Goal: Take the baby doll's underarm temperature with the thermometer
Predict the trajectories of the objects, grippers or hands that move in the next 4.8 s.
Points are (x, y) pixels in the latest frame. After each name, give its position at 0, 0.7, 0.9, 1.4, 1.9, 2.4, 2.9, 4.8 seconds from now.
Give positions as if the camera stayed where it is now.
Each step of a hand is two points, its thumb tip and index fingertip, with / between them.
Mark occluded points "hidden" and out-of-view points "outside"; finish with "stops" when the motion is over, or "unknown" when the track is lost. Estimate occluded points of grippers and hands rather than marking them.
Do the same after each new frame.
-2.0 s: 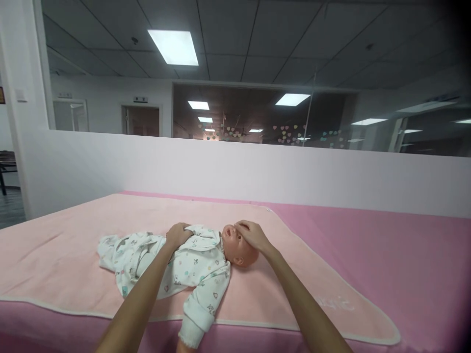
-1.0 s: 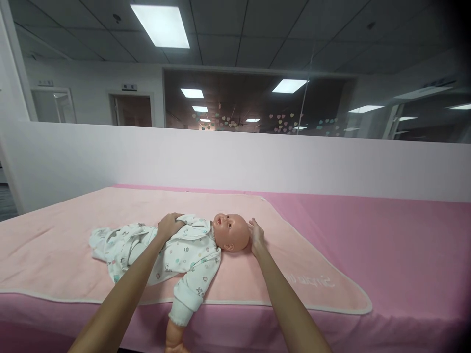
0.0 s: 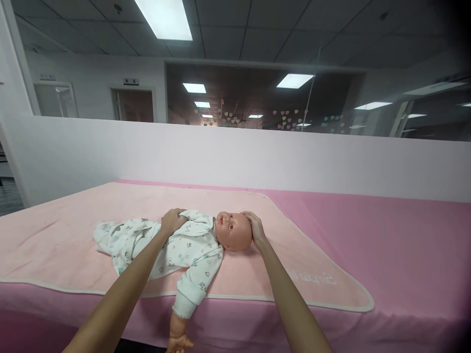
right hand: (245, 214)/(243, 215) (241, 214)/(238, 211) (242, 213)/(237, 213) (246, 217)/(241, 220) (259, 223)/(258, 222) (271, 224)/(267, 223) (245, 211)/(239, 212) unknown

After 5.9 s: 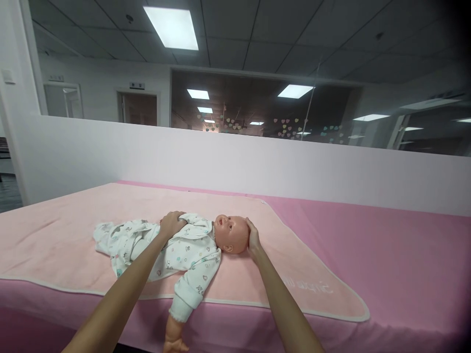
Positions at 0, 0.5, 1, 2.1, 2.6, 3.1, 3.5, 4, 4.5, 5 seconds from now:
thermometer with blue end: hidden hidden hidden (193, 217) (199, 210) (227, 237) (246, 264) (244, 263) (241, 262) (240, 263)
left hand: (185, 220)/(187, 215) (181, 216)/(185, 211) (190, 218)/(193, 209) (189, 213)/(193, 214) (190, 215)/(193, 216) (200, 219)/(194, 228) (208, 226)/(209, 229) (202, 228)/(207, 228) stops
right hand: (248, 217)/(237, 218) (243, 218)/(235, 220) (244, 217)/(234, 219) (211, 213)/(208, 213) (228, 211)/(227, 210) (247, 233)/(245, 230) (259, 255)/(260, 259) (259, 254)/(260, 253) (254, 255)/(255, 253) (254, 254)/(254, 252)

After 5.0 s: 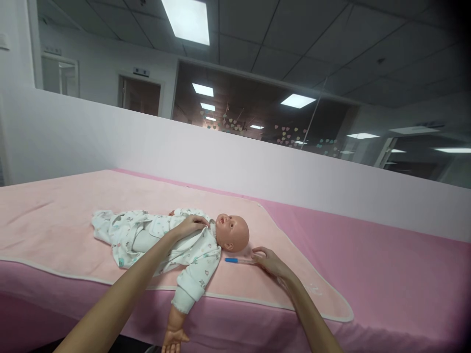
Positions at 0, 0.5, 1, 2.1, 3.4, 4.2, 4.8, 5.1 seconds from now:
right hand: (252, 254)/(252, 251) (253, 253)/(251, 251) (259, 250)/(257, 250) (209, 229)/(206, 225) (210, 227)/(208, 222) (209, 227)/(207, 221) (208, 227)/(205, 224) (208, 229)/(204, 226)

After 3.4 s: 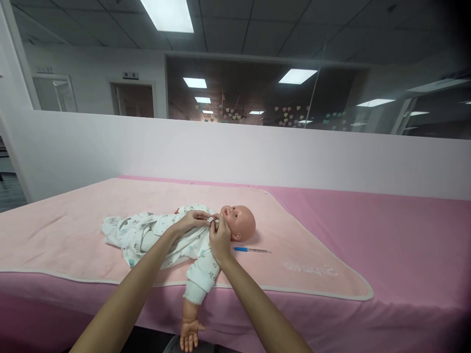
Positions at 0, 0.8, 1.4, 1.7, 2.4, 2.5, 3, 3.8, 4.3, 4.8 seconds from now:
left hand: (210, 223)/(213, 217) (207, 220)/(212, 218) (207, 218)/(209, 220) (207, 217)/(211, 214) (206, 217)/(210, 217) (206, 217)/(210, 216) (206, 217)/(210, 215) (194, 216)/(198, 216) (195, 227)/(197, 223) (190, 227)/(191, 220)
right hand: (214, 221)/(211, 216) (213, 221)/(211, 216) (212, 220)/(209, 218) (212, 222)/(208, 220) (211, 222)/(209, 218) (211, 222)/(209, 218) (212, 222)/(209, 218) (196, 225)/(194, 224) stops

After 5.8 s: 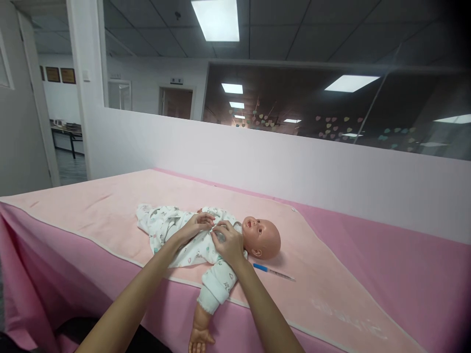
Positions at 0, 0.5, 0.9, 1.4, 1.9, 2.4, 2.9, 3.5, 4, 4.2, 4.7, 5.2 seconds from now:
left hand: (213, 227)/(216, 219) (213, 227)/(215, 219) (213, 225)/(214, 218) (208, 223)/(210, 210) (195, 227)/(199, 228) (194, 236)/(199, 229) (193, 233)/(199, 232) (195, 231)/(197, 231) (195, 231)/(195, 234) (193, 232)/(198, 227) (194, 227)/(196, 217) (193, 228)/(199, 223)
right hand: (214, 231)/(212, 229) (215, 231)/(212, 231) (215, 229)/(213, 228) (220, 228)/(216, 223) (198, 234)/(195, 227) (200, 230)/(195, 226) (201, 232)/(196, 228) (202, 229)/(198, 229) stops

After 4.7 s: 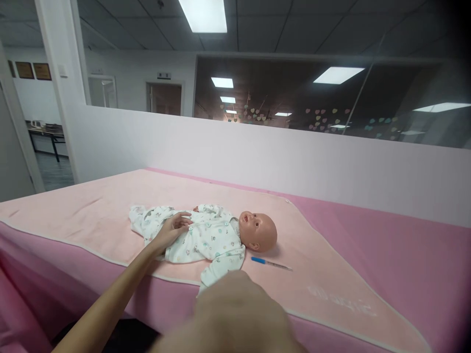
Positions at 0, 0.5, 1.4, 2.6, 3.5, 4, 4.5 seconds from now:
thermometer with blue end: (270, 263) (270, 263) (268, 263) (253, 261) (315, 210) (261, 252) (265, 263)
left hand: (191, 226)/(192, 216) (189, 227)/(195, 221) (226, 221)/(226, 224) (225, 221)/(226, 225) (227, 225)/(229, 226) (224, 224)/(229, 224) (223, 224)/(228, 225)

